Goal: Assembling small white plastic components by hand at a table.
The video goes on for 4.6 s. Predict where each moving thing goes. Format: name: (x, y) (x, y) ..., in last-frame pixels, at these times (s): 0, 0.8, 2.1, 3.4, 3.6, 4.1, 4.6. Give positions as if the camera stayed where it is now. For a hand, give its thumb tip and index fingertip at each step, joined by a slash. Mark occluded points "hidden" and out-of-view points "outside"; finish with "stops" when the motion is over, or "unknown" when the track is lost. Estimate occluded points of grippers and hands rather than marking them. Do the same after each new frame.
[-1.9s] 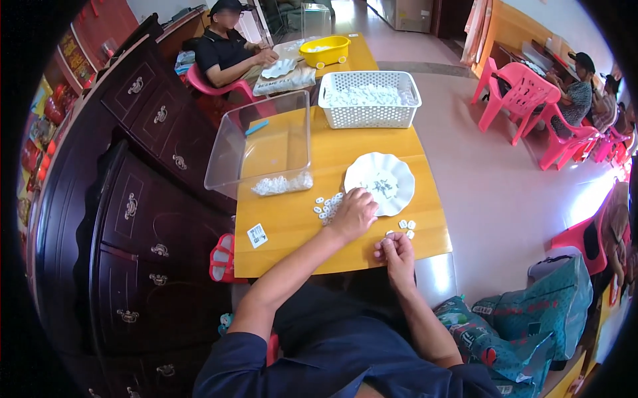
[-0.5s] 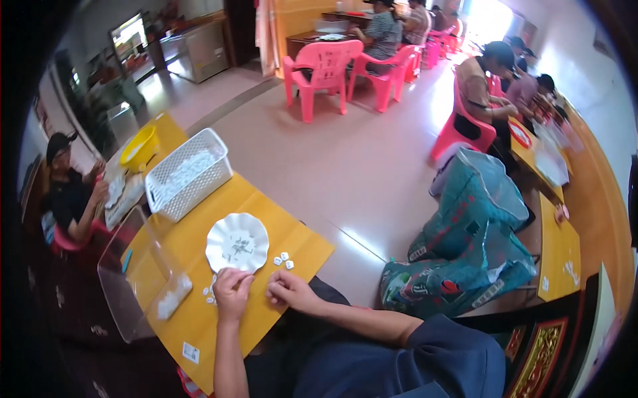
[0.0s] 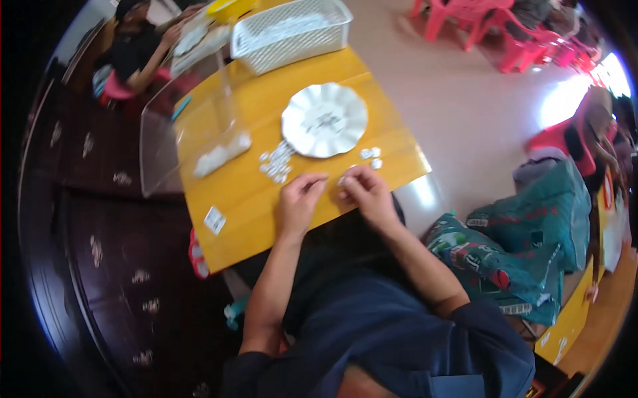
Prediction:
small white plastic insert: (342, 181) (331, 189) stops
white oval plastic shell: hidden hidden hidden (276, 172) (301, 187) (314, 193) (319, 192)
left hand: (320, 183)/(323, 177) (321, 189)/(319, 175) (305, 192)/(303, 179) (277, 177)/(276, 170) (300, 188)/(301, 181) (312, 193)/(314, 184) (314, 194)/(320, 189)
right hand: (344, 179)/(342, 181) (334, 188)/(334, 186) (336, 188)/(336, 187) stops

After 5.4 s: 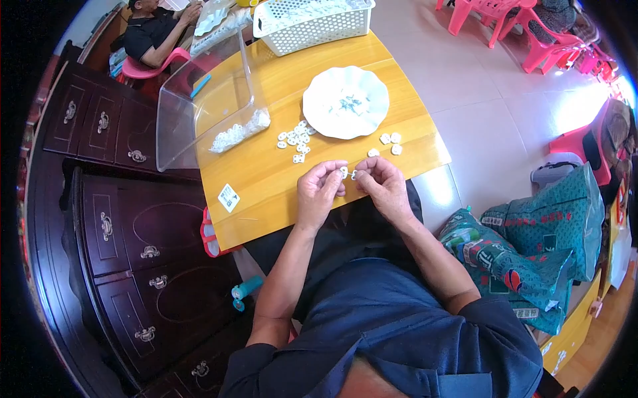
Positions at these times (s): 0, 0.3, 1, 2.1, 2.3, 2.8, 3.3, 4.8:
small white plastic insert: (354, 175) (354, 175) (350, 180) (352, 179) (352, 178) (361, 152) (359, 153) (364, 173)
white oval plastic shell: (343, 172) (344, 172) (347, 177) (352, 176) (352, 176) (358, 176) hidden (328, 186)
left hand: (340, 171)/(345, 165) (341, 172)/(346, 165) (344, 174)/(346, 170) (347, 174)/(350, 171) (346, 174)/(350, 171) (337, 169)/(339, 161) (357, 156)/(356, 148) (245, 219)/(242, 219)
right hand: (359, 174)/(358, 172) (358, 174)/(357, 173) (353, 180)/(352, 178) (357, 176)/(355, 178) (356, 174)/(354, 178) (363, 166)/(360, 172) (365, 174)/(369, 172) (334, 181)/(325, 184)

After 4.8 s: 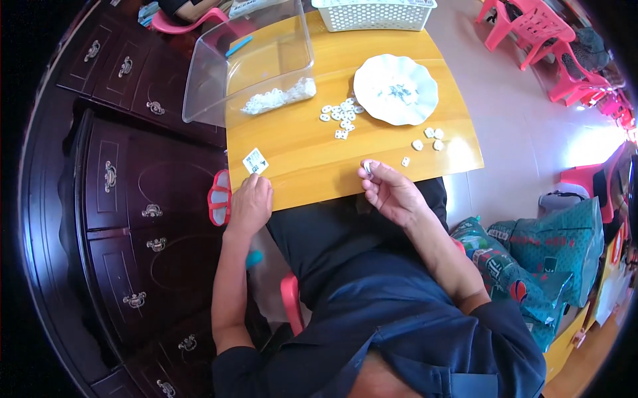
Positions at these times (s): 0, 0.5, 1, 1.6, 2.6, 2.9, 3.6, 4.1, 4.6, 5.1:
white oval plastic shell: (368, 167) (361, 166) (358, 170) (359, 171) (352, 175) (358, 175) hidden hidden hidden hidden
thin metal needle: hidden (325, 175) (348, 174) (355, 180) hidden hidden hidden hidden hidden hidden
left hand: (268, 189)/(264, 188) (309, 182)/(314, 173) (335, 177)/(338, 174) (344, 178)/(346, 176) (347, 179)/(346, 165) (351, 174)/(349, 171) (362, 172)/(363, 165) (372, 189)/(373, 186) (356, 189)/(354, 188) (358, 200)/(359, 194)
right hand: (375, 164)/(365, 165) (370, 164)/(362, 164) (366, 165)/(358, 167) (367, 165)/(359, 167) (361, 168)/(354, 171) (366, 172)/(352, 178) (394, 159)/(371, 162) (384, 164)/(361, 167) (395, 124)/(385, 120) (409, 145)/(408, 140)

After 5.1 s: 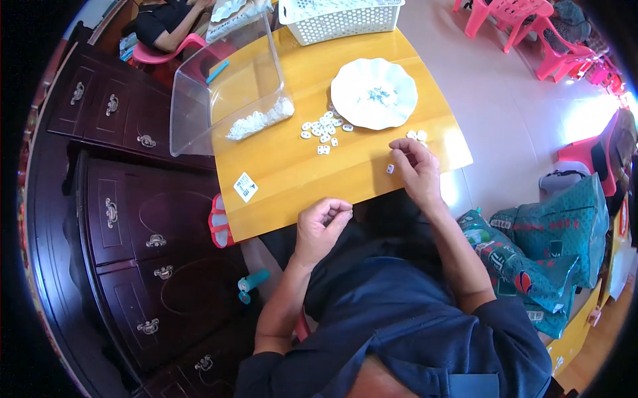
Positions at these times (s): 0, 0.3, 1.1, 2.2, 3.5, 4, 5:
small white plastic insert: (390, 169) (384, 174) (372, 185) (369, 189) (376, 178) (377, 178) (389, 169)
left hand: (347, 213)/(347, 207) (352, 212)/(353, 209) (352, 196)/(351, 192) (359, 188)/(358, 180) (297, 145)/(297, 137) (302, 141)/(301, 136) (399, 207)/(398, 203)
right hand: (392, 152)/(391, 147) (391, 168)/(397, 163) (375, 182)/(374, 179) (371, 189)/(370, 185) (377, 179)/(377, 177) (377, 179)/(377, 177) (392, 169)/(393, 167)

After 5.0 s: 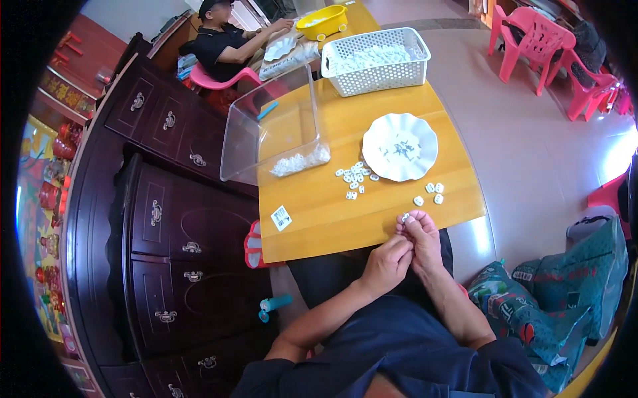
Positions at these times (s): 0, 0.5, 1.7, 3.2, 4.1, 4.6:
small white plastic insert: (406, 217) (398, 224) (386, 232) (385, 231) (388, 232) (391, 230)
white oval plastic shell: hidden hidden (378, 227) (385, 229) (388, 232) (391, 230)
left hand: (411, 252)/(411, 248) (408, 254)/(407, 251) (376, 232)/(375, 220) (388, 241)/(389, 217) (390, 236)/(391, 224) (393, 233)/(394, 222)
right hand: (409, 218)/(410, 215) (404, 223)/(404, 220) (390, 231)/(389, 228) (390, 230)/(385, 233) (397, 228)/(390, 233) (399, 226)/(391, 230)

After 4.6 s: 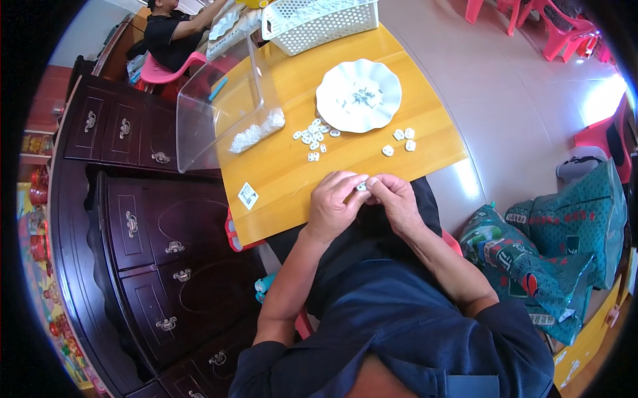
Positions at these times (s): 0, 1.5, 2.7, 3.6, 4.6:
small white plastic insert: (362, 186) (376, 152) stops
white oval plastic shell: (362, 186) (376, 152) stops
left hand: (364, 190)/(363, 178) (353, 135)/(347, 114) (354, 131)/(348, 130) (290, 180)/(291, 174) (336, 185)/(335, 183)
right hand: (370, 181)/(362, 187) (381, 170)/(374, 181) (382, 170)/(376, 182) (345, 158)/(346, 154) (349, 174)/(350, 171)

